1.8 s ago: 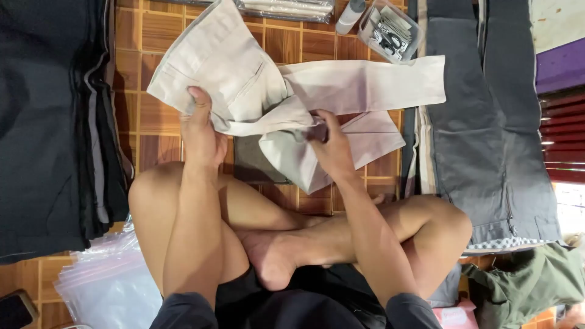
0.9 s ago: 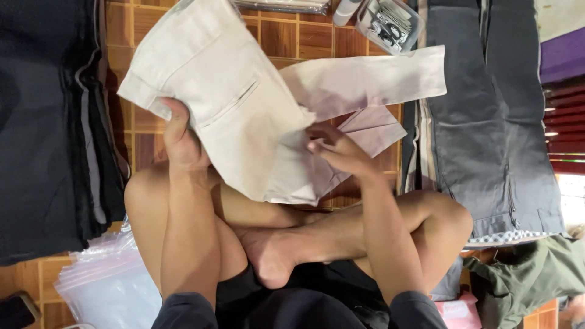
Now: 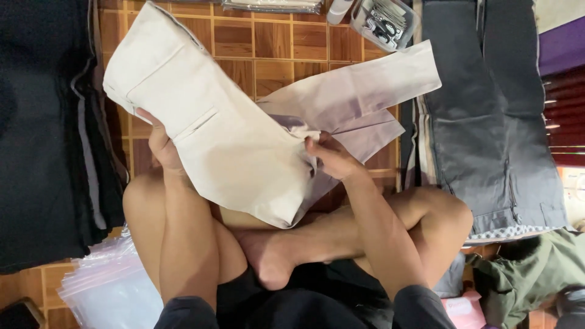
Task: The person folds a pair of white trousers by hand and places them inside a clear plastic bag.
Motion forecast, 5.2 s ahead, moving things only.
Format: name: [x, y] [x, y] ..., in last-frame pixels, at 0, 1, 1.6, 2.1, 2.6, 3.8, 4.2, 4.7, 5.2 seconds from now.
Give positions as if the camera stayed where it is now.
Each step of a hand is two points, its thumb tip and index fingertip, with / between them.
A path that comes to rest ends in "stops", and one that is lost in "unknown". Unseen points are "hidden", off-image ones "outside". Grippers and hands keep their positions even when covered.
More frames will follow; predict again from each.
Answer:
white trousers: [256, 146] [297, 127] [276, 162] [233, 133] [276, 111] [249, 106] [248, 99] [251, 87] [249, 81]
left hand: [146, 100]/[174, 82] [279, 112]/[271, 132] [245, 147]/[219, 195] outside/[6, 31] [269, 117]/[254, 89] [223, 96]/[187, 66] [269, 138]/[261, 92] [214, 108]/[229, 83] [213, 88]/[207, 101]
right hand: [309, 138]/[307, 142] [288, 152]/[298, 157] [291, 147]/[284, 142] [384, 124]/[377, 122] [332, 140]/[334, 121] [392, 118]/[413, 98] [324, 147]/[324, 125] [352, 127]/[360, 116] [310, 143]/[316, 127]

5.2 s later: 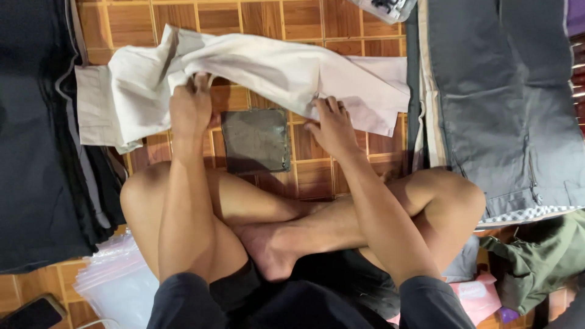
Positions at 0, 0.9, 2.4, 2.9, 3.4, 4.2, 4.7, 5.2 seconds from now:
white trousers: [242, 66] [245, 88] [249, 76] [250, 90] [248, 90] stops
left hand: [206, 76]/[202, 90] [228, 105]/[192, 76] [244, 93]/[224, 76] [226, 99]/[210, 107] [209, 70]/[214, 84] [169, 76]/[169, 88] [184, 102]/[177, 109] [170, 95]/[176, 90]
right hand: [310, 126]/[315, 109] [370, 101]/[377, 102] [402, 95]/[402, 97] [400, 93]/[406, 92] [390, 83]/[394, 78] [387, 84]/[387, 84] [393, 90]/[392, 95] [396, 95]/[399, 96]

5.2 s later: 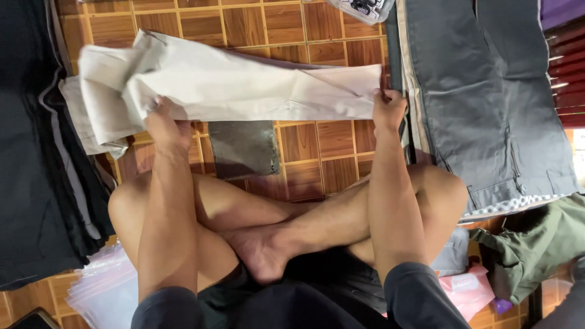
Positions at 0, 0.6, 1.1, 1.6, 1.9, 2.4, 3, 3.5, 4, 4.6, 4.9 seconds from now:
white trousers: [227, 86] [228, 89] [238, 92] [225, 95] [226, 85] [221, 85] [213, 85] [225, 81] [215, 83] [222, 78] [229, 65]
left hand: [150, 95]/[156, 90] [172, 93]/[169, 93] [220, 65]/[220, 64] [185, 67]/[180, 59] [186, 61]/[185, 54] [186, 56]/[175, 58] [238, 77]/[220, 59] [243, 125]/[237, 73] [326, 151]/[336, 133] [212, 76]/[227, 76] [200, 69]/[210, 67]
right hand: [379, 87]/[383, 88] [370, 103]/[391, 99] [389, 89]/[395, 95] [368, 76]/[370, 83] [371, 72]/[371, 78] [365, 68]/[371, 75] [366, 75]/[370, 80] [372, 75]/[373, 81] [323, 71]/[325, 63] [357, 94]/[362, 94] [375, 85]/[373, 85]

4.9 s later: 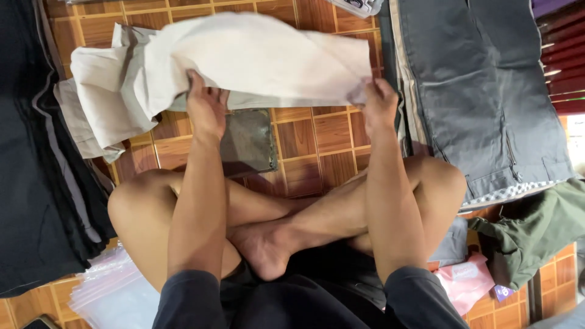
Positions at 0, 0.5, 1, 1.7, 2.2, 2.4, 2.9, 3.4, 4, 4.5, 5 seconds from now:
white trousers: [219, 62] [214, 76] [212, 77] [211, 78] [208, 80] [212, 79] [248, 87] [237, 95] [237, 74] [194, 82] [189, 88]
left hand: [190, 68]/[201, 65] [199, 93]/[194, 102] [205, 87]/[201, 98] [200, 93]/[200, 105] [208, 105]/[206, 126] [214, 111]/[213, 135] [236, 86]/[228, 76] [209, 107]/[166, 69] [278, 101]/[267, 70] [265, 89]/[256, 72] [230, 83]/[230, 76]
right hand: [369, 78]/[367, 78] [359, 85]/[363, 88] [369, 80]/[368, 81] [358, 94]/[370, 90] [360, 91]/[369, 96] [359, 91]/[374, 90] [433, 72]/[442, 63] [424, 89]/[421, 81] [416, 49]/[418, 39] [352, 86]/[352, 90] [335, 79]/[343, 83]

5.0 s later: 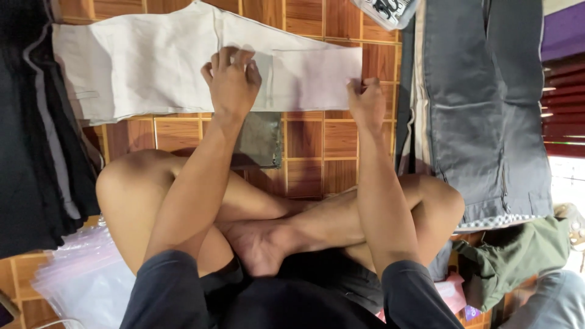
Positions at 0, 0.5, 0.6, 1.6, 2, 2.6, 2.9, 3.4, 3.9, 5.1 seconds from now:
white trousers: [203, 66] [304, 80] [296, 83] [261, 80] [298, 46] [293, 81] [281, 74] [287, 72] [290, 66] [290, 66]
left hand: [250, 69]/[252, 62] [271, 88]/[243, 52] [269, 78]/[255, 52] [206, 68]/[185, 70] [223, 64]/[217, 32] [244, 67]/[229, 68] [225, 56]/[224, 61] [260, 67]/[268, 41] [257, 62]/[263, 37] [131, 295]/[128, 297]
right hand: [354, 83]/[360, 89] [450, 84]/[455, 86] [415, 74]/[411, 69] [311, 86]/[322, 83] [356, 78]/[362, 58] [353, 79]/[371, 67] [322, 75]/[331, 52] [287, 107]/[277, 98] [285, 117]/[285, 117] [88, 310]/[74, 304]

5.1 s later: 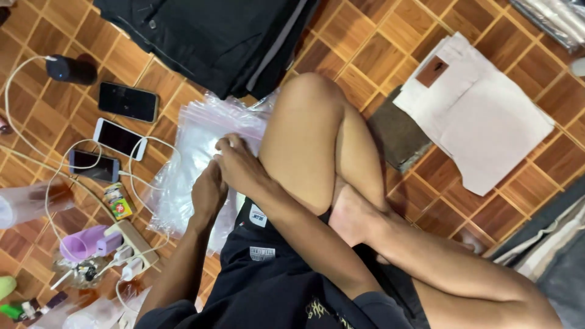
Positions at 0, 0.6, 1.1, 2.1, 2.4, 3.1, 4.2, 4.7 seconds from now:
white trousers: [475, 111] [475, 111] [475, 111] [475, 111] [475, 111] [475, 111] [494, 139] [526, 157]
clear plastic bag: [203, 164] [235, 138] [500, 81] [517, 189] [515, 193] [473, 109] [463, 64] [451, 56]
left hand: [225, 177]/[220, 175] [272, 159]/[257, 156] [489, 127]/[515, 121] [506, 278]/[505, 274] [520, 158]/[518, 131] [461, 85]/[469, 65] [488, 61]/[475, 70] [483, 61]/[467, 74]
right hand: [214, 161]/[211, 150] [284, 147]/[287, 125] [498, 165]/[494, 167] [524, 167]/[500, 142] [568, 190]/[499, 137] [520, 157]/[501, 144] [463, 113]/[493, 109] [442, 187]/[469, 158]

